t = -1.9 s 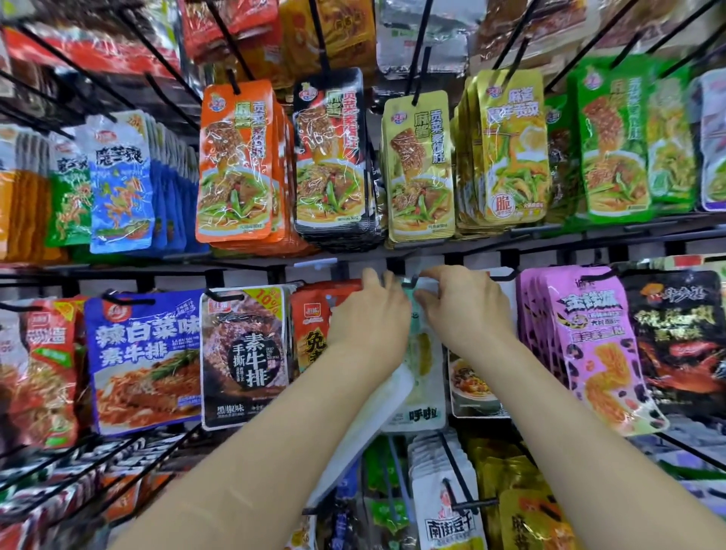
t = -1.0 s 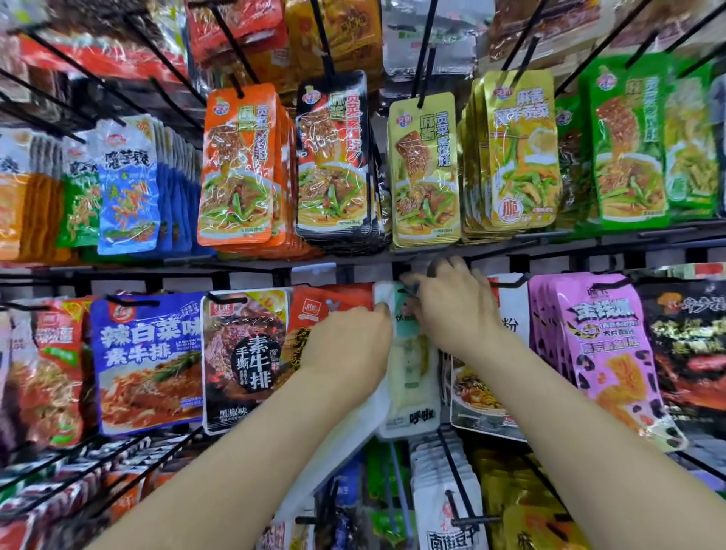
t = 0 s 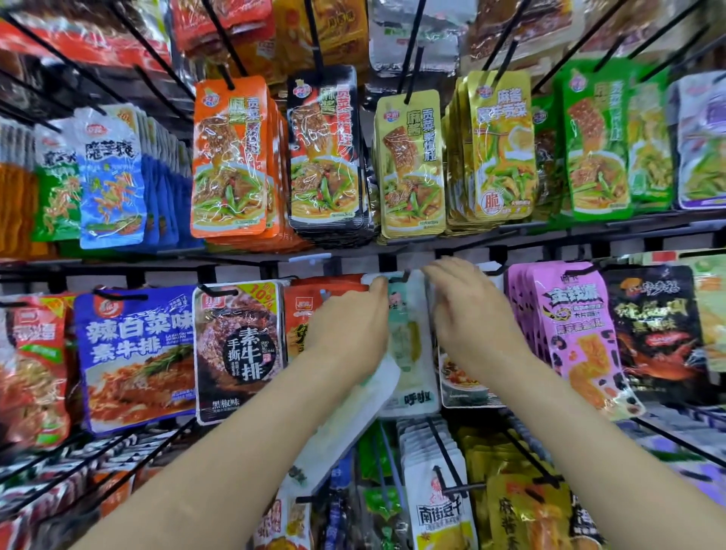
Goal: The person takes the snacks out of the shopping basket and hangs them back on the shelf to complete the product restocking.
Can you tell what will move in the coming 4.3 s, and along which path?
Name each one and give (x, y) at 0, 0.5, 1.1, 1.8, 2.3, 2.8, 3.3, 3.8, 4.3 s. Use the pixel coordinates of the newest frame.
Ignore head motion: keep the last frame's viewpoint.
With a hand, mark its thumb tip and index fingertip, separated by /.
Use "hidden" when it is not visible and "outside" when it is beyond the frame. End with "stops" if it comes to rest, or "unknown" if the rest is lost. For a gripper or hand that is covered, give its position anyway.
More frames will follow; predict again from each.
translucent white and green snack packet: (346, 417) (352, 411) (417, 378) (406, 365) (413, 346) (406, 346) (406, 350) (416, 354) (412, 348)
left hand: (365, 310)/(378, 276) (380, 258)/(403, 254) (404, 286)/(406, 263) (391, 320)/(385, 261) (337, 372)/(375, 318) (328, 366)/(361, 298) (329, 369)/(360, 291) (322, 371)/(348, 293) (346, 326)/(385, 274)
right hand: (439, 300)/(424, 271) (395, 325)/(396, 308) (432, 279)/(425, 266) (412, 314)/(411, 270) (418, 300)/(413, 256) (423, 299)/(420, 259) (428, 301)/(430, 295) (414, 309)/(436, 300) (401, 290)/(412, 257)

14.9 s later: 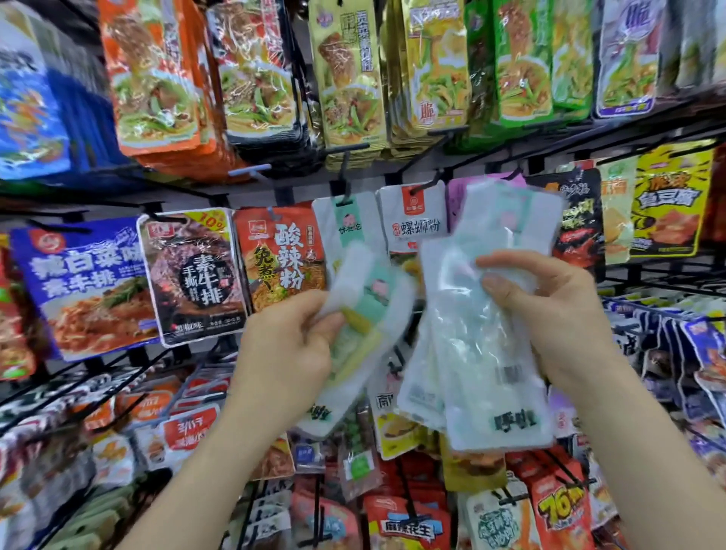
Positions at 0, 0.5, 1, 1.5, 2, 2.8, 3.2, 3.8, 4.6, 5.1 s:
translucent white and green snack packet: (357, 340) (363, 350) (370, 300) (367, 279) (353, 272) (356, 262) (359, 231) (359, 231) (359, 231) hidden
translucent white and green snack packet: (490, 349) (444, 374) (448, 335) (438, 309) (439, 315) (442, 329) (420, 320) (344, 284) (386, 327) (368, 283)
translucent white and green snack packet: (510, 221) (429, 238) (422, 195) (412, 173) (420, 200) (438, 215) (440, 206) (457, 241) (437, 229) (428, 213)
translucent white and green snack packet: hidden hidden hidden hidden hidden hidden hidden (402, 331) (430, 404) (417, 372)
left hand: (336, 315)/(349, 325) (347, 312)/(362, 267) (365, 243)/(357, 212) (341, 204)/(336, 164) (351, 245)/(338, 177) (347, 283)/(370, 233) (438, 313)/(394, 267) (332, 273)/(344, 235) (378, 234)/(359, 210) (359, 175)/(359, 173)
right hand: (476, 280)/(477, 262) (417, 288)/(401, 282) (396, 259)/(394, 242) (390, 234)/(386, 202) (409, 249)/(401, 218) (425, 263)/(426, 232) (416, 256)/(437, 214) (425, 266)/(423, 257) (412, 270)/(421, 245) (392, 233)/(397, 227)

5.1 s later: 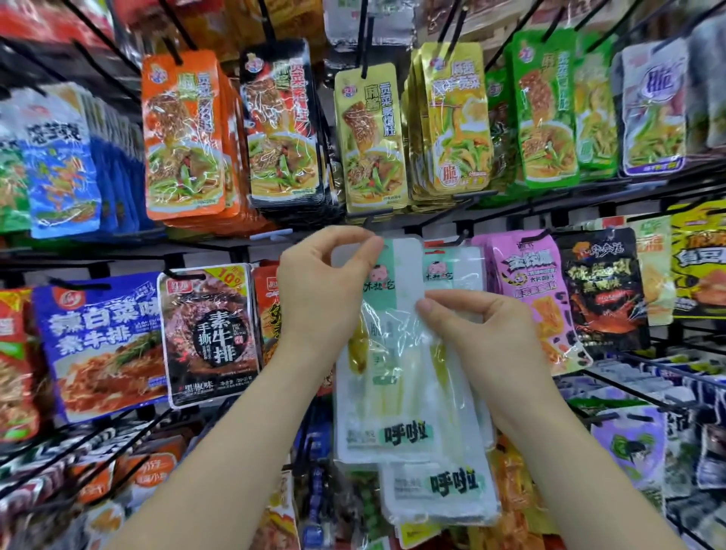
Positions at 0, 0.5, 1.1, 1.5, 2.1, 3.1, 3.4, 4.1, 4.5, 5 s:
translucent white and green snack packet: (389, 352) (387, 348) (392, 349) (372, 326) (369, 327) (369, 327) hidden hidden hidden hidden
translucent white and green snack packet: (454, 278) (447, 276) (443, 274) (489, 282) (480, 297) (403, 340) (387, 336) (372, 327) (368, 323) (371, 319)
translucent white and green snack packet: (445, 459) (445, 452) (444, 444) (456, 397) (459, 420) (307, 462) (312, 445) (256, 453) (242, 465) (262, 453)
left hand: (381, 238)/(381, 237) (368, 239)/(373, 232) (378, 293)/(376, 277) (392, 338)/(383, 286) (380, 296)/(386, 286) (331, 360)/(366, 335) (340, 289)/(368, 281) (307, 316)/(307, 260) (308, 328)/(275, 272) (325, 327)/(277, 284)
right hand: (416, 298)/(420, 291) (415, 295)/(417, 294) (412, 296)/(414, 295) (469, 314)/(451, 297) (449, 334)/(480, 280) (391, 255)/(386, 230) (372, 268)/(366, 243) (382, 281)/(382, 254) (342, 341)/(338, 287) (353, 332)/(340, 272)

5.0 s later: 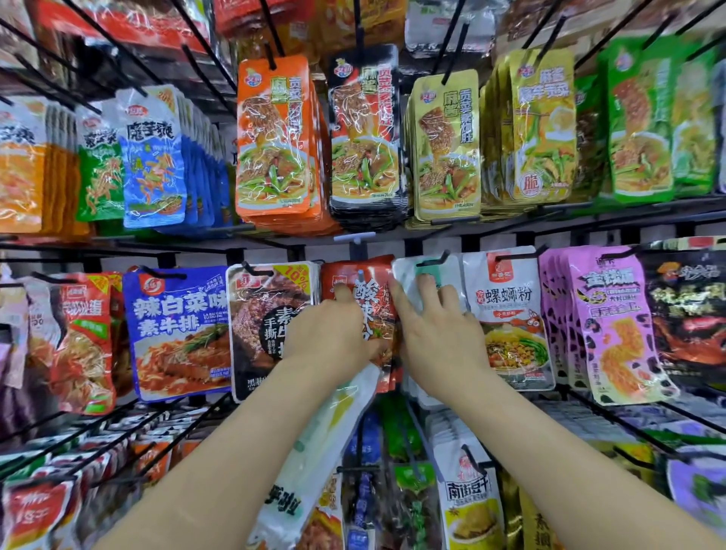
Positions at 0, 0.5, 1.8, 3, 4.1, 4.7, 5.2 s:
translucent white and green snack packet: (429, 327) (429, 328) (432, 327) (439, 266) hidden hidden hidden
translucent white and green snack packet: (318, 451) (312, 424) (340, 458) (447, 407) (452, 340) (438, 332) (433, 328)
left hand: (383, 331)/(337, 285) (390, 316)/(381, 273) (419, 350)/(408, 359) (435, 301)/(443, 290) (400, 346)/(409, 297) (388, 345)/(393, 295) (443, 357)/(426, 270)
right hand: (409, 338)/(400, 277) (396, 291)/(409, 263) (429, 339)/(429, 297) (439, 325)/(444, 293) (446, 299)/(454, 228) (434, 295)/(429, 269) (446, 309)/(435, 267)

